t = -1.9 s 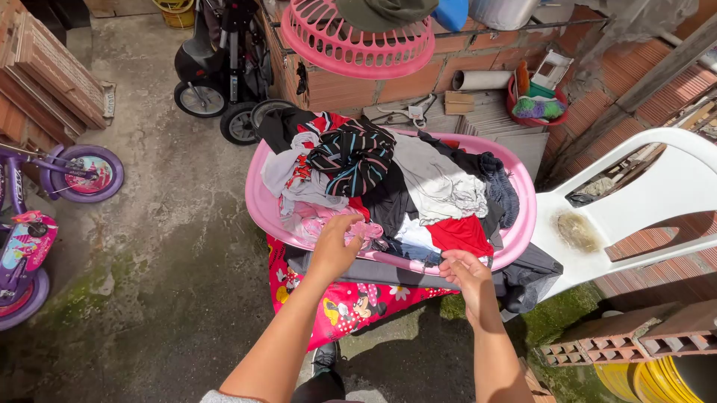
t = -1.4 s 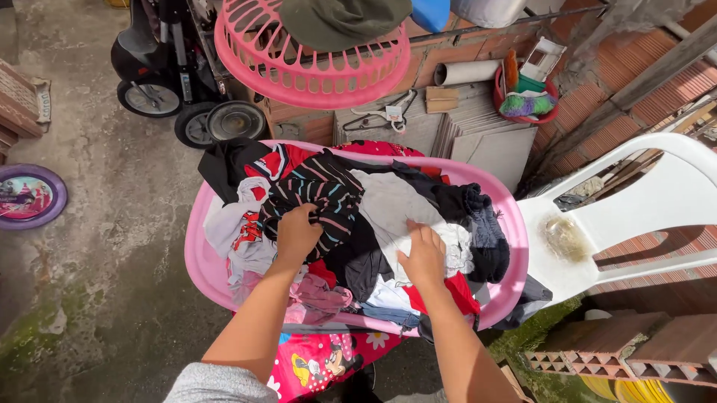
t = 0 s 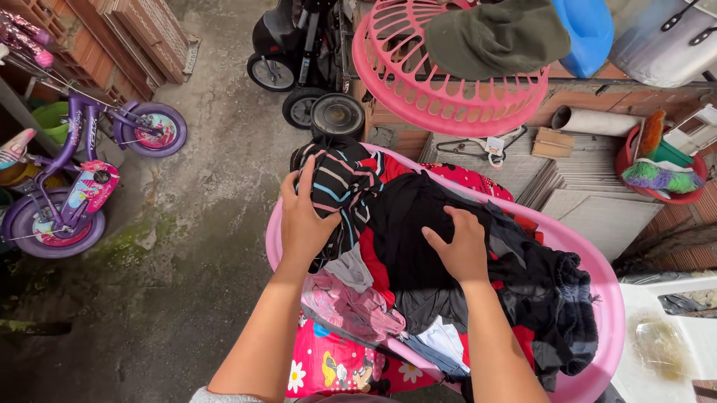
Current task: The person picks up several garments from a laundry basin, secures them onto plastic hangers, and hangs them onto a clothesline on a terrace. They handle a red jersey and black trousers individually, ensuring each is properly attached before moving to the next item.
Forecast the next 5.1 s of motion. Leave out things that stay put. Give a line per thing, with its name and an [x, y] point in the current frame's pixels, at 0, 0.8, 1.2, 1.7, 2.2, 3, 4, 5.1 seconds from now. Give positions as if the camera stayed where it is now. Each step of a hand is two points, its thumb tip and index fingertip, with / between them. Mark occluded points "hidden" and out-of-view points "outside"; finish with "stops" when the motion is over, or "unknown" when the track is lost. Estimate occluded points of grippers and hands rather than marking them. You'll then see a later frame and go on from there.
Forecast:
red jersey: [379, 263] [379, 263] [399, 207] [497, 210] [600, 232] [216, 299] [66, 164] outside
black trousers: [412, 229] [481, 241] [335, 228] [363, 220] [401, 230] [252, 320] hidden hidden
black striped garment: [339, 193] [325, 212] [325, 212] [325, 212] [325, 212] [325, 212] hidden hidden
left hand: [336, 211]/[303, 154] [423, 292]/[408, 215] [320, 224]/[307, 205] [361, 229]/[342, 219] [391, 262]/[380, 226] [90, 360]/[97, 254] outside outside
right hand: [427, 231]/[448, 208] [526, 232]/[510, 205] [414, 223]/[452, 195] [568, 203]/[599, 186] [658, 225]/[695, 205] [219, 214]/[211, 189] [93, 76]/[84, 61] outside

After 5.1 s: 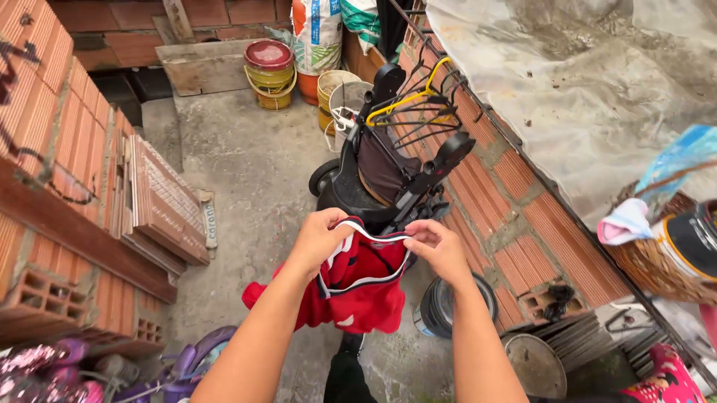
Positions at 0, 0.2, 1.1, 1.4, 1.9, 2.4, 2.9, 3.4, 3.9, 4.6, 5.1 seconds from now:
red jersey: [347, 291] [341, 245] [346, 180] [331, 177] [333, 171] [316, 160] [324, 173] [327, 155] [364, 192] [433, 272] [444, 272]
black plastic hanger: hidden [427, 131] [444, 134] [448, 153] [441, 182] [390, 111] [353, 118] [377, 120] [404, 171] [503, 245] [528, 240]
left hand: [354, 226]/[355, 229] [365, 175]/[365, 185] [357, 133]/[363, 138] [345, 130]/[352, 130] [342, 113]/[351, 113] [371, 119]/[370, 112] [326, 103]/[327, 97] [352, 125]/[364, 119] [358, 154]/[372, 116] [428, 203]/[436, 195] [433, 213]/[439, 209]
right hand: [409, 243]/[409, 230] [421, 168]/[420, 164] [442, 165]/[440, 166] [463, 200]/[466, 192] [482, 221]/[480, 213] [404, 140]/[406, 124] [402, 188]/[412, 187] [387, 157]/[402, 139] [421, 194]/[422, 189] [514, 270]/[510, 275] [519, 251]/[513, 257]

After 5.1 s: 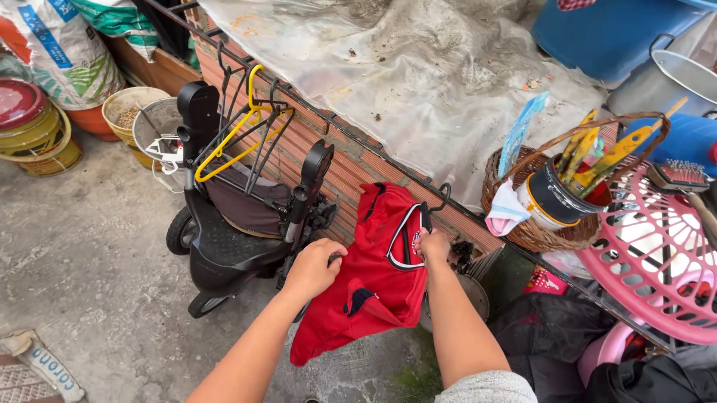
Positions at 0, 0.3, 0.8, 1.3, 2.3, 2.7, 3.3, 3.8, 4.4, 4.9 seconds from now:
red jersey: [367, 280] [388, 265] stops
black plastic hanger: [267, 146] [267, 146] [276, 143] [297, 150] outside outside outside outside outside outside
left hand: [339, 262]/[342, 254] [313, 244]/[315, 236] [252, 191]/[251, 176] [277, 163]/[269, 123] outside outside outside outside outside outside
right hand: [421, 228]/[418, 235] [382, 233]/[385, 219] [269, 181]/[288, 171] [316, 205]/[319, 200] outside outside outside outside outside outside

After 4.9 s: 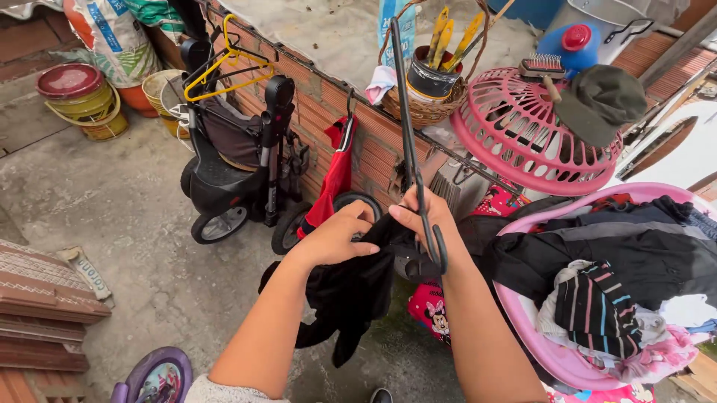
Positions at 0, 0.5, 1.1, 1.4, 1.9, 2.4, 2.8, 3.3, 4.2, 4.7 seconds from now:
black trousers: [342, 291] [359, 248] [322, 246] [324, 250] [323, 258] [350, 252] [333, 215] [360, 209] [371, 290] [355, 268]
black plastic hanger: [412, 168] [530, 155] [465, 229] [439, 224] [419, 190] [345, 195] [366, 163] [391, 145] hidden hidden
left hand: [370, 253]/[366, 233] [286, 204]/[289, 191] [328, 222]/[346, 197] [386, 236]/[404, 215] [386, 187]/[380, 176] [308, 192]/[306, 182] [336, 173]/[329, 159] [368, 145]/[360, 133] [377, 236]/[365, 227] [386, 203]/[383, 204]
right hand: [397, 206]/[422, 208] [484, 200]/[508, 202] [486, 240]/[486, 230] [409, 231]/[413, 220] [378, 246]/[400, 237] [468, 203]/[460, 197] [381, 241]/[382, 226] [349, 251]/[357, 236] [381, 220]/[396, 206] [398, 213]/[399, 212]

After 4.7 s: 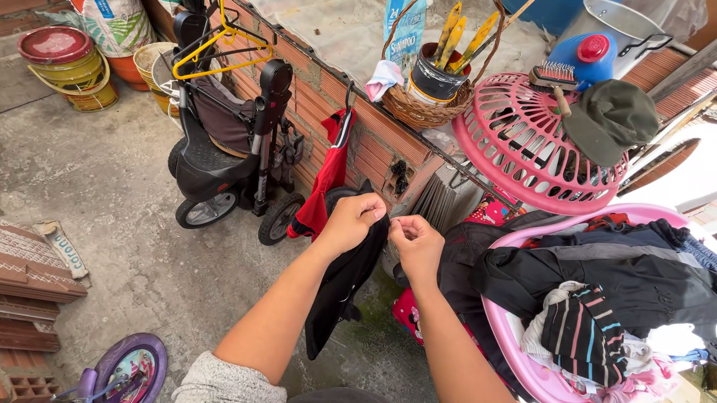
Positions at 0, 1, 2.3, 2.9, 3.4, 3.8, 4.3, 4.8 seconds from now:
red jersey: [325, 179] [325, 179] [325, 179] [325, 179] [315, 125] [333, 114] [469, 291] outside
black trousers: [345, 280] [349, 249] [376, 240] [323, 244] [258, 163] [302, 150] [435, 278] outside
black plastic hanger: [344, 121] [344, 121] [344, 121] [344, 121] [348, 141] [366, 147] [506, 354] outside
black plastic hanger: hidden [372, 230] [464, 202] [360, 164] [295, 140] [331, 137] [505, 368] outside
left hand: [382, 213]/[378, 213] [304, 238]/[304, 192] [280, 213]/[280, 210] [318, 182]/[319, 190] [305, 141]/[302, 121] [342, 150]/[342, 115] outside/[592, 372] outside
right hand: [393, 223]/[394, 222] [385, 236]/[388, 227] [480, 173]/[489, 181] [330, 174]/[327, 174] [334, 180]/[349, 174] [371, 196]/[376, 186] outside outside

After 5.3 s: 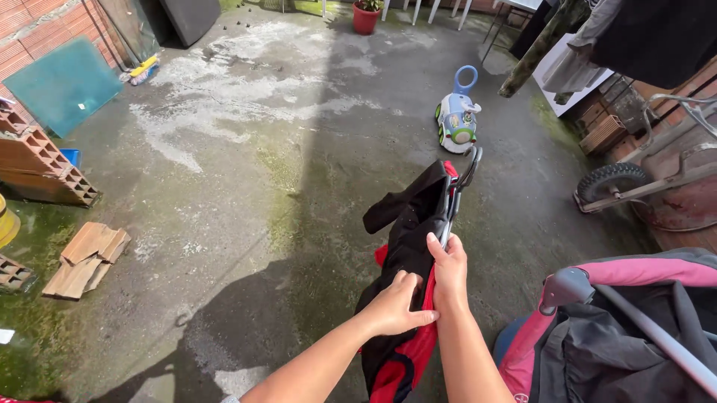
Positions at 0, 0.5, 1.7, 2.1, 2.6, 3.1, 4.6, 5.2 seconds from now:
red jersey: [412, 330] [447, 160] [443, 15] outside outside outside outside outside
black trousers: [403, 252] [430, 150] outside outside outside outside outside outside
black plastic hanger: [457, 196] [455, 84] outside outside outside outside outside hidden
black plastic hanger: [448, 199] [446, 100] outside outside outside outside outside hidden
left hand: [436, 320]/[418, 282] [446, 140]/[433, 140] [449, 1]/[444, 3] outside outside outside outside outside
right hand: [430, 237]/[431, 236] [441, 124]/[442, 124] [442, 15]/[446, 5] outside outside outside outside outside

